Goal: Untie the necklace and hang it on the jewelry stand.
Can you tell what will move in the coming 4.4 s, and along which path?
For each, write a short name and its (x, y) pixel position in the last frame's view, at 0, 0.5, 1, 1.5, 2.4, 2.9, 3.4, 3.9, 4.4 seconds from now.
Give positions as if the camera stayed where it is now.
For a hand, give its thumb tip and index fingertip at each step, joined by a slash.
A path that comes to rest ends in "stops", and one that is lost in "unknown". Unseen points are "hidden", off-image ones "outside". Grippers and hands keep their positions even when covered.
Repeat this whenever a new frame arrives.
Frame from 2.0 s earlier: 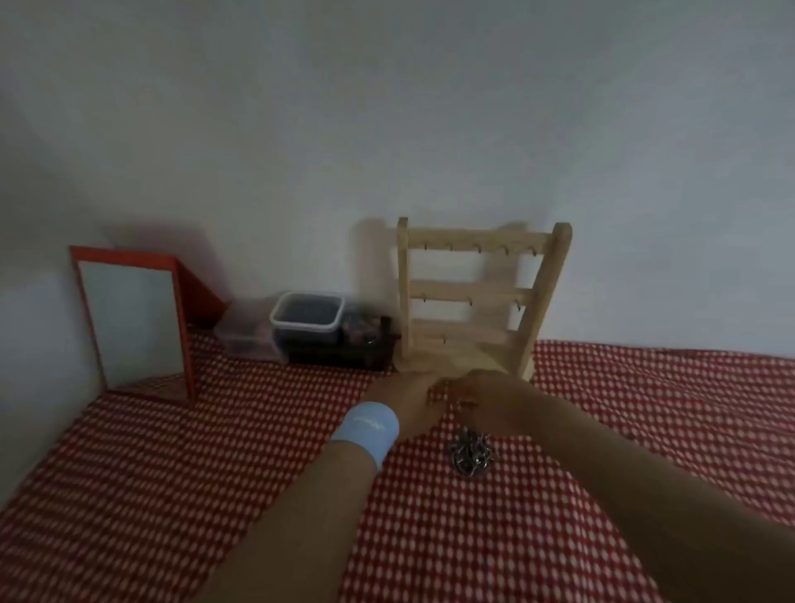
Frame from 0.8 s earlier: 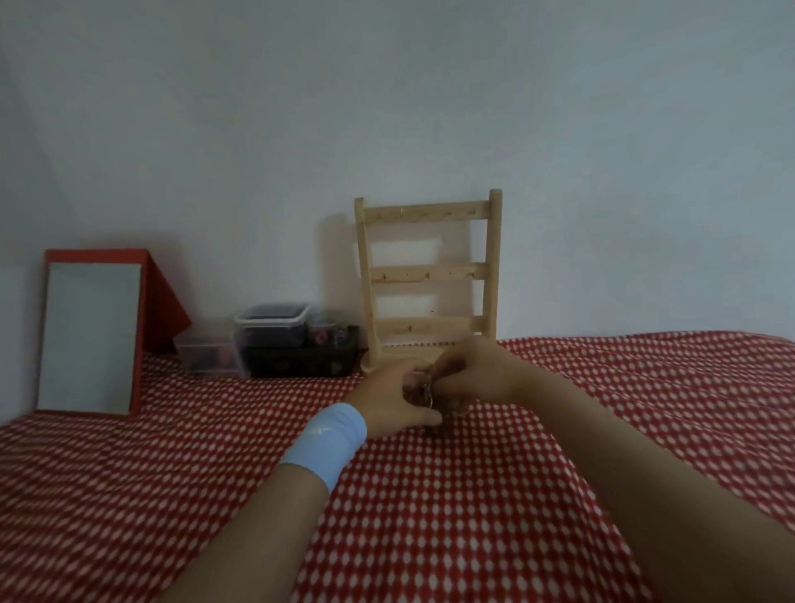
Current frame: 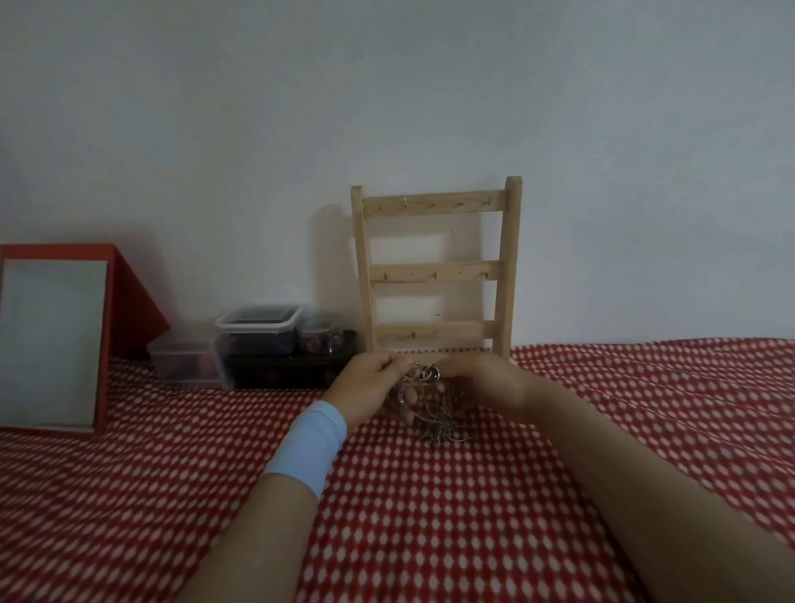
tangled silver chain necklace: (430, 408) (434, 404) (425, 414) (422, 405) (428, 403) (445, 405) (429, 402) (404, 433) (410, 433)
left hand: (411, 358)/(419, 374) (434, 369)/(442, 356) (416, 347)/(417, 356) (408, 323)/(427, 328) (411, 336)/(415, 318) (435, 343)/(438, 347) (403, 325)/(408, 341) (340, 403)/(327, 402) (415, 431)/(407, 414)
right hand: (435, 368)/(434, 393) (426, 356)/(416, 379) (423, 370)/(406, 367) (425, 328)/(419, 348) (421, 341)/(423, 360) (426, 324)/(423, 340) (422, 393)/(431, 393) (417, 412)/(407, 384) (434, 409)/(427, 400)

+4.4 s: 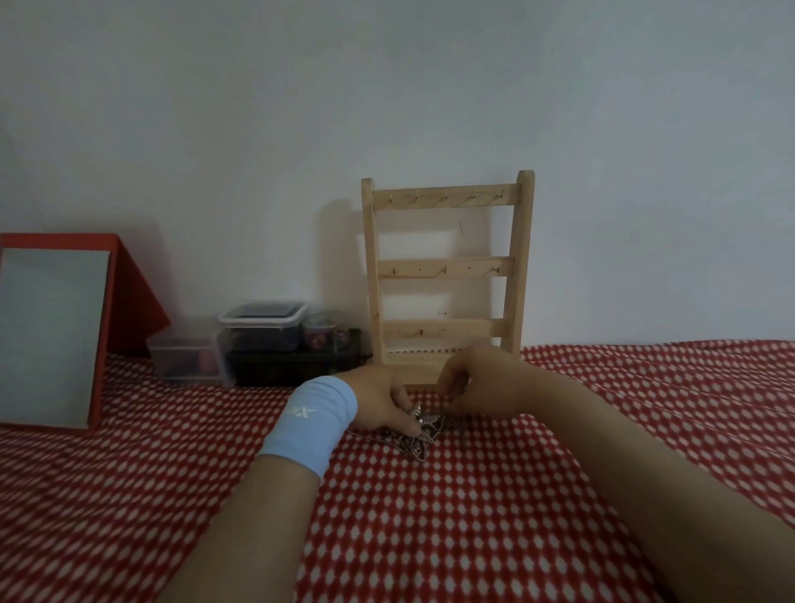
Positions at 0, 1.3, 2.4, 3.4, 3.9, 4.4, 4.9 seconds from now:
tangled silver chain necklace: (420, 430) (422, 393) (417, 391) (416, 396) (417, 401) (421, 404) (385, 418)
left hand: (424, 429)/(415, 412) (407, 351)/(421, 355) (404, 346)/(395, 355) (432, 326)/(421, 334) (419, 345)/(413, 353) (422, 323)/(420, 336) (394, 363)/(397, 379)
right hand: (443, 408)/(436, 397) (439, 342)/(438, 348) (437, 334)/(426, 333) (422, 354)/(419, 355) (443, 357)/(437, 364) (426, 336)/(432, 345) (456, 321)/(449, 326)

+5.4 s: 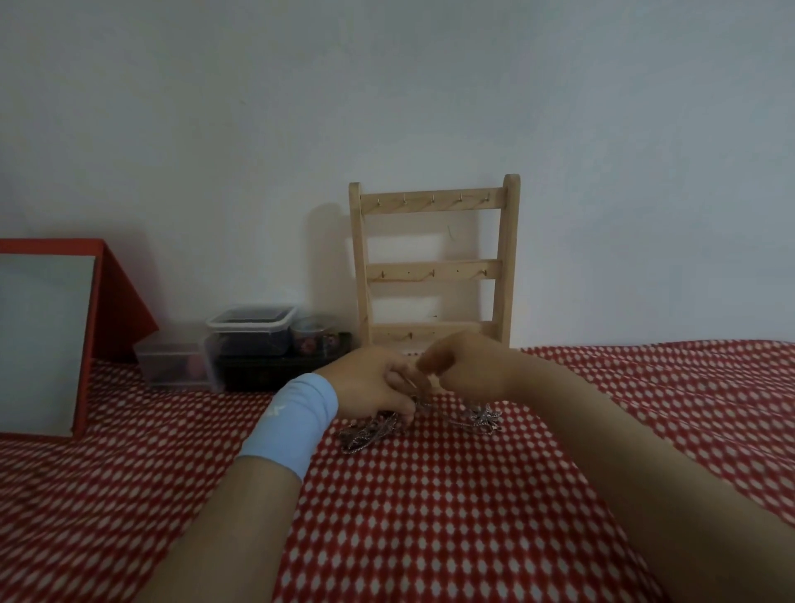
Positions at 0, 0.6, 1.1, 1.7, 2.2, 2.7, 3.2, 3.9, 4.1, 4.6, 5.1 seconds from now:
tangled silver chain necklace: (400, 425) (388, 418) (393, 407) (405, 407) (406, 397) (408, 409) (404, 401) (410, 395) (403, 396) (394, 409) (401, 414)
left hand: (413, 416)/(431, 395) (414, 377)/(415, 400) (409, 356)/(402, 379) (382, 342)/(378, 367) (398, 346)/(398, 364) (426, 363)/(432, 343) (395, 337)/(399, 363) (398, 335)/(406, 351) (390, 331)/(401, 345) (401, 346)/(406, 350) (412, 350)/(411, 360)
right hand: (448, 383)/(416, 372) (420, 379)/(420, 380) (406, 353)/(413, 373) (420, 370)/(426, 384) (428, 329)/(427, 355) (428, 341)/(416, 363) (428, 359)/(429, 377) (433, 329)/(419, 351) (430, 358)/(406, 356) (409, 345)/(398, 345) (405, 364)/(410, 377)

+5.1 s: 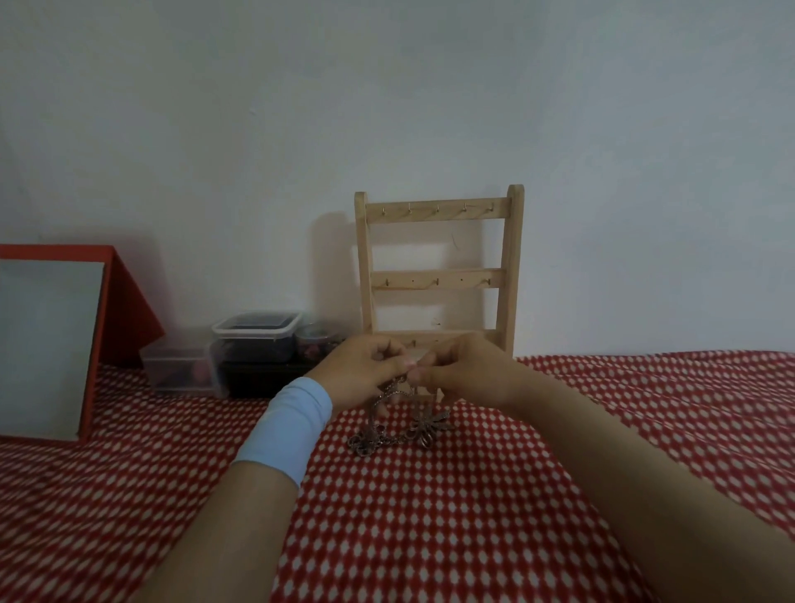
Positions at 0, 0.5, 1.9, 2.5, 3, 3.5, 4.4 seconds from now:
tangled silver chain necklace: (404, 423) (403, 419) (412, 420) (411, 430) (412, 413) (458, 433) (446, 432)
left hand: (416, 358)/(415, 368) (404, 367)/(409, 373) (421, 362)/(422, 364) (409, 374)/(402, 386) (401, 351)/(404, 374) (402, 449)/(409, 423) (380, 408)/(372, 418)
right hand: (409, 372)/(413, 385) (424, 352)/(418, 368) (421, 351)/(411, 370) (416, 374)/(412, 385) (440, 333)/(434, 357) (466, 408)/(465, 405) (466, 414)/(474, 413)

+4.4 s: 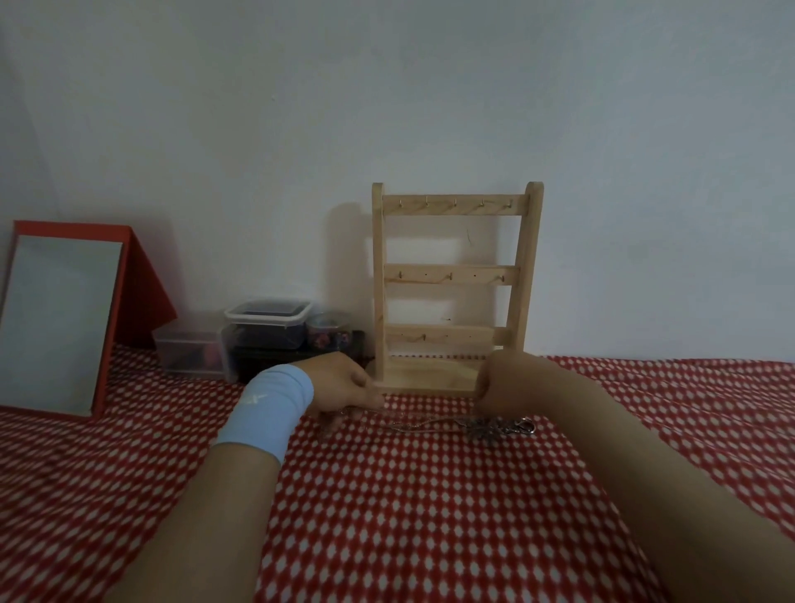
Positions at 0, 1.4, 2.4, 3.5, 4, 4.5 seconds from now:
tangled silver chain necklace: (453, 426) (457, 423) (457, 417) (449, 436) (407, 439) (466, 425)
left hand: (389, 399)/(380, 409) (355, 380)/(367, 380) (385, 316)/(385, 336) (360, 400)/(360, 385) (393, 418)/(390, 419) (428, 349)/(426, 361)
right hand: (473, 409)/(481, 409) (420, 348)/(416, 373) (426, 346)/(417, 366) (438, 414)/(452, 414) (391, 426)/(395, 428) (418, 342)/(412, 354)

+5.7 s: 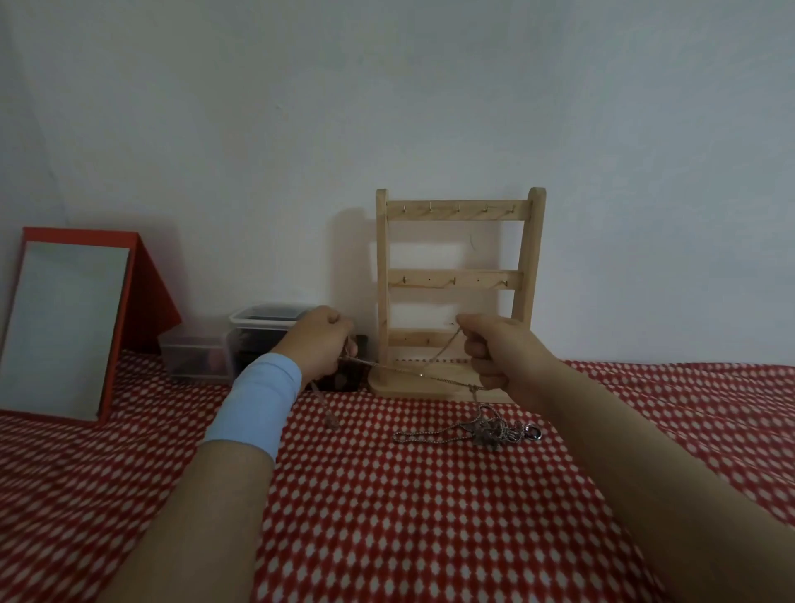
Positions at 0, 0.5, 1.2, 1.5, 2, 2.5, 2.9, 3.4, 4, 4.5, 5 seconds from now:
tangled silver chain necklace: (466, 420) (470, 432) (473, 434) (430, 438) (465, 428) (465, 429) stops
left hand: (348, 323)/(353, 341) (429, 403)/(428, 402) (427, 425)/(422, 413) (406, 409)/(394, 423) (390, 363)/(399, 365) (413, 361)/(412, 363) (411, 352)/(417, 359) (421, 361)/(421, 356) (430, 382)/(426, 380) (423, 357)/(430, 354) (426, 362)/(430, 369)
right hand: (459, 320)/(477, 338) (426, 356)/(411, 362) (440, 388)/(433, 381) (425, 424)/(441, 423) (438, 368)/(443, 372) (426, 373)/(427, 391) (431, 354)/(434, 370) (422, 347)/(428, 369) (425, 371)/(426, 379) (429, 365)/(424, 371) (427, 376)/(428, 392)

